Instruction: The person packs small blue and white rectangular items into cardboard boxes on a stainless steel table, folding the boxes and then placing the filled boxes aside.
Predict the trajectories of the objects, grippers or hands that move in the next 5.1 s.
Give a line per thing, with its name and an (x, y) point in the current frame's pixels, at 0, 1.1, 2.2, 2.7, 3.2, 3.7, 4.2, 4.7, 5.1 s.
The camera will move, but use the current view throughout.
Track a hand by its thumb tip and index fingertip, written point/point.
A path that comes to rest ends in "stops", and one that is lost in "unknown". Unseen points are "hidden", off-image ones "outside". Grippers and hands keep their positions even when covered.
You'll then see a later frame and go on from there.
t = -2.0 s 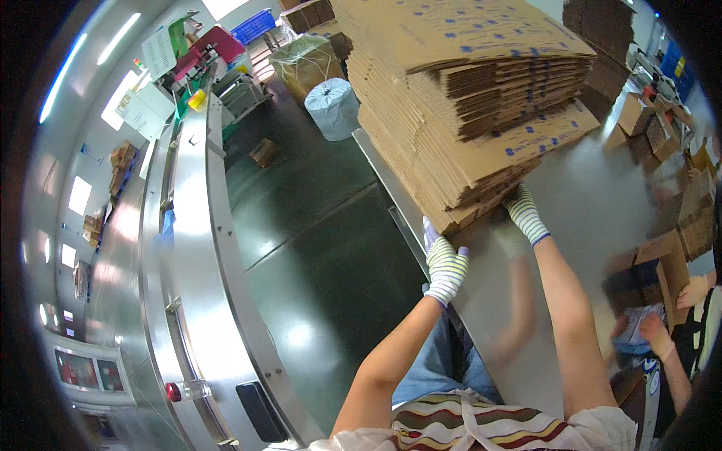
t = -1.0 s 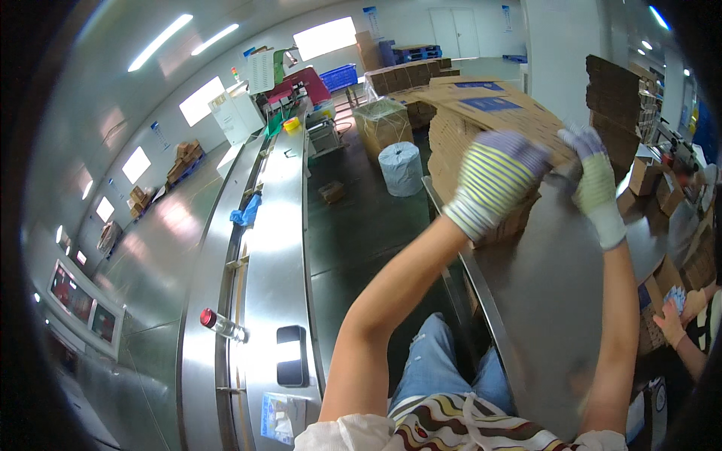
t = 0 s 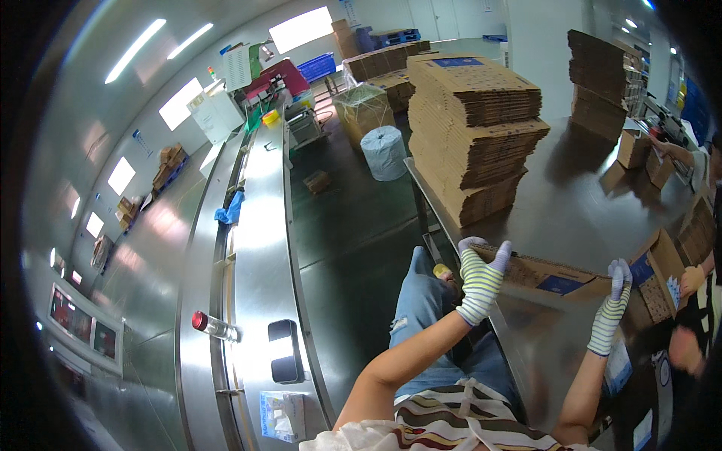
brown cardboard box with blue label: (546, 276) (521, 267) (535, 283) (541, 269) (543, 265) stops
left hand: (507, 244)/(482, 241) (516, 297)/(519, 266) (479, 310)/(506, 273) (521, 320)/(514, 304) (528, 316)/(513, 303) (529, 318)/(516, 304) (527, 317)/(516, 303) (527, 315)/(516, 303) (536, 312)/(523, 301)
right hand: (619, 276)/(618, 262) (569, 262)/(576, 249) (525, 312)/(539, 294) (555, 266)/(551, 266) (555, 263)/(550, 266) (558, 265)/(552, 265) (558, 264)/(551, 263) (557, 264)/(552, 262) (560, 259)/(554, 257)

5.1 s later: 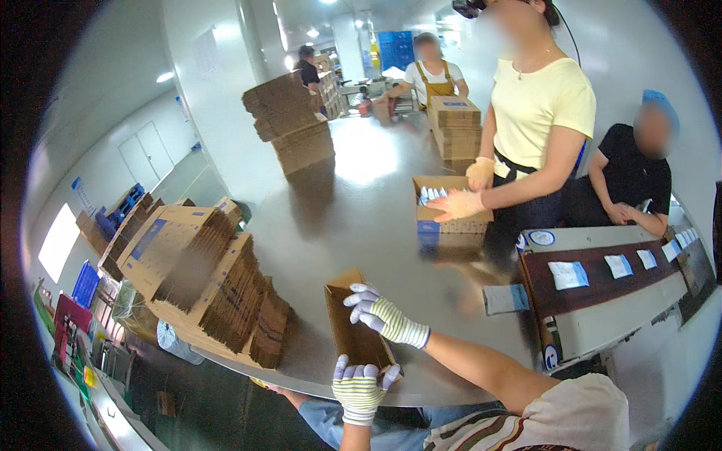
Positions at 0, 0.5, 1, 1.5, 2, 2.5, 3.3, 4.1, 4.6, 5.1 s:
brown cardboard box with blue label: (358, 325) (351, 324) (358, 324) (360, 324) (360, 325) (356, 324) (344, 308) (353, 323) (347, 320) (354, 325)
bunch of blue and white packets: (505, 299) (505, 299) (505, 299) (505, 299) (505, 299) (504, 296) (357, 330) (376, 363) hidden hidden
left hand: (393, 367)/(374, 376) (391, 364)/(371, 367) (389, 362)/(379, 340) (386, 363)/(374, 361) (385, 364)/(373, 364) (386, 364)/(374, 370) (395, 365)/(393, 347) (382, 360)/(375, 349) (391, 355)/(375, 353) (387, 342)/(375, 341)
right hand: (363, 317)/(357, 320) (358, 313)/(352, 311) (415, 367)/(416, 358) (535, 259)/(535, 253) (540, 256)/(539, 252) (509, 289)/(501, 281) (366, 341)/(350, 330) (402, 374)/(394, 357) (394, 367)/(381, 338) (460, 350)/(459, 325)

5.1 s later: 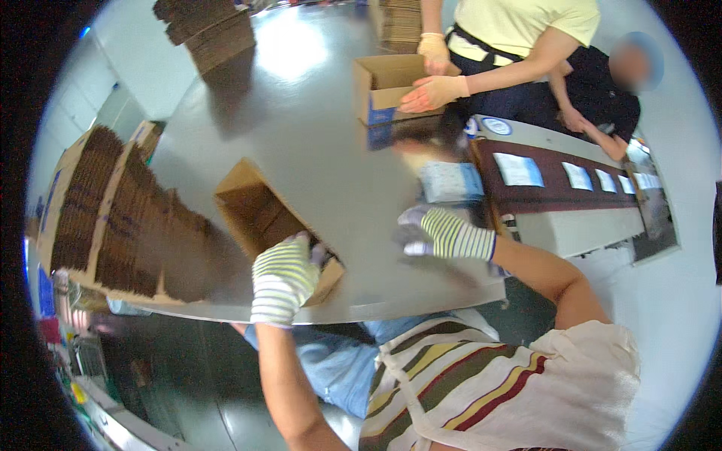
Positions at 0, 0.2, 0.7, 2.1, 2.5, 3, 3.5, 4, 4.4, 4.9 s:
brown cardboard box with blue label: (274, 229) (295, 225) (264, 229) (253, 242) (288, 199) (293, 227) (291, 228) (246, 247) (194, 288) (198, 322)
bunch of blue and white packets: (451, 182) (451, 182) (443, 202) (294, 261) (296, 273) (307, 274) (303, 271) (306, 269) (298, 280) (295, 284)
bunch of blue and white packets: hidden hidden hidden (454, 185) (454, 185) (454, 185) (454, 185) (419, 242) (292, 210) (244, 202)
left hand: (318, 246)/(304, 246) (318, 247)/(306, 242) (313, 250)/(299, 245) (293, 225)/(289, 226) (301, 243)/(289, 237) (299, 250)/(281, 235) (296, 252)/(278, 239) (304, 244)/(285, 234) (309, 237)/(296, 224) (312, 242)/(290, 235)
right hand: (409, 251)/(405, 220) (476, 175)/(466, 158) (448, 196)/(451, 186) (320, 310)/(297, 273) (324, 290)/(314, 279) (465, 151)/(468, 142) (460, 167)/(451, 153) (433, 249)/(421, 242) (307, 228)/(283, 214) (254, 213)/(236, 189)

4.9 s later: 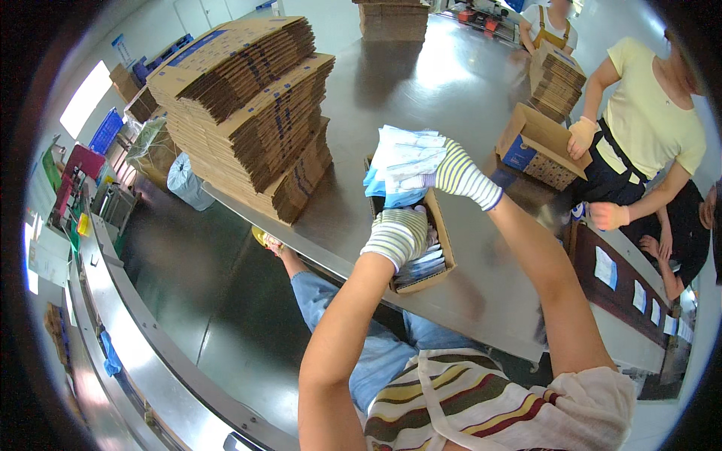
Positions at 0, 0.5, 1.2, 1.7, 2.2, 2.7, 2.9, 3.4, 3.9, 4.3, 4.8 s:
brown cardboard box with blue label: (411, 225) (427, 219) (476, 98) (499, 11) (499, 11) (499, 11) hidden hidden hidden hidden hidden
brown cardboard box with blue label: hidden hidden (258, 25) (218, 33) (213, 47) (458, 207) (464, 234) (435, 228) (401, 233) (414, 227) (403, 213)
bunch of blue and white packets: (404, 166) (405, 192) (466, 91) hidden hidden hidden hidden hidden hidden hidden hidden
left hand: (432, 231)/(413, 215) (436, 234)/(419, 221) (438, 190)/(447, 170) (276, 39)/(288, 6) (298, 33)/(303, 23) (365, 268)/(321, 222) (351, 251)/(346, 226) (331, 221)/(312, 219) (333, 259)/(318, 220) (344, 235)/(333, 200) (407, 224)/(385, 222)
right hand: (407, 180)/(398, 152) (427, 185)/(412, 148) (453, 121)/(457, 96) (423, 227)/(430, 203) (416, 238)/(421, 216) (535, 168)/(520, 152) (549, 205)/(518, 197) (506, 202)/(485, 201) (465, 221)/(465, 189) (463, 220)/(460, 210) (455, 207)/(461, 206)

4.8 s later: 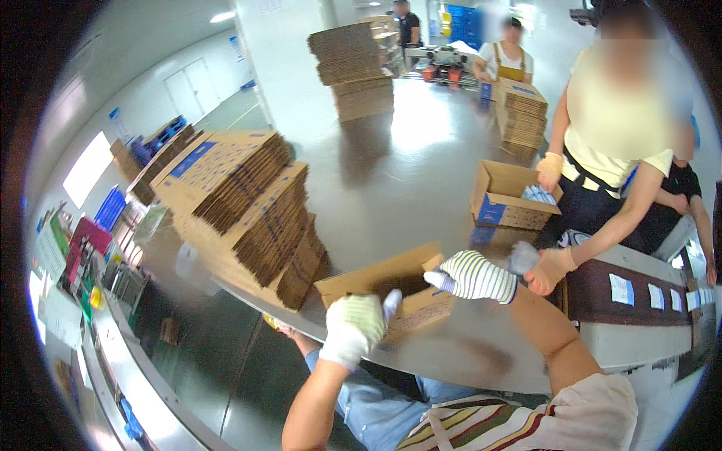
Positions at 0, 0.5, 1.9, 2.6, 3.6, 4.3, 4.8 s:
brown cardboard box with blue label: (386, 293) (369, 292) (400, 282) stops
left hand: (391, 301)/(373, 302) (398, 312)/(380, 289) (423, 341)/(406, 338) (420, 336)/(415, 333) (423, 331)/(417, 333) (420, 332)/(413, 333) (417, 331)/(412, 333)
right hand: (431, 278)/(438, 274) (428, 265)/(437, 234) (412, 275)/(401, 260) stops

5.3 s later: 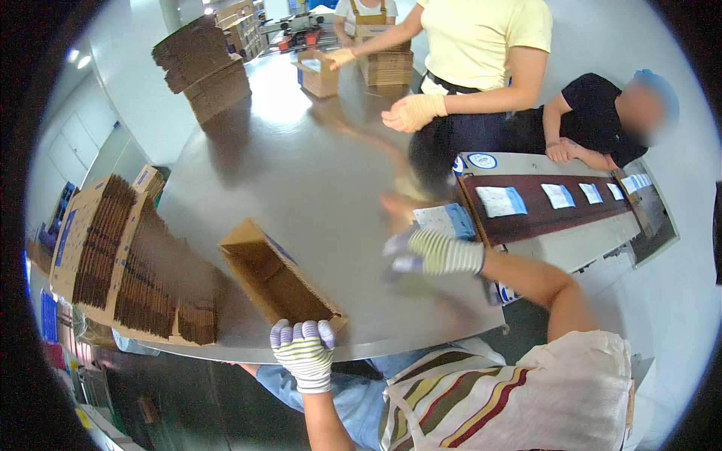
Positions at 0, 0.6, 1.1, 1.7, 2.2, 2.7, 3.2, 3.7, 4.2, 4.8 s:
brown cardboard box with blue label: (280, 282) (279, 285) (271, 290) (261, 273) (272, 273) (281, 276) (278, 279) (283, 284) (280, 286) (270, 280)
bunch of blue and white packets: (443, 221) (443, 221) (418, 251) (246, 300) (284, 318) (303, 318) (326, 305) hidden hidden hidden
bunch of blue and white packets: hidden hidden hidden (438, 223) (438, 223) (438, 223) (438, 223) (438, 223) (441, 228) (295, 264)
left hand: (317, 322)/(313, 328) (313, 328)/(309, 330) (312, 328)/(308, 331) (325, 318)/(315, 324) (279, 262)/(276, 261) (322, 292)/(313, 287) (329, 310)/(313, 307) (329, 309)/(312, 304) (326, 311)/(308, 307) (332, 309)/(319, 300)
right hand: (404, 266)/(394, 253) (510, 201)/(499, 192) (444, 257)/(433, 230) (286, 306)/(264, 279) (325, 318)/(295, 275) (339, 329)/(308, 275) (347, 338)/(320, 271) (464, 192)/(460, 180) (449, 230)/(441, 216) (320, 288)/(299, 276)

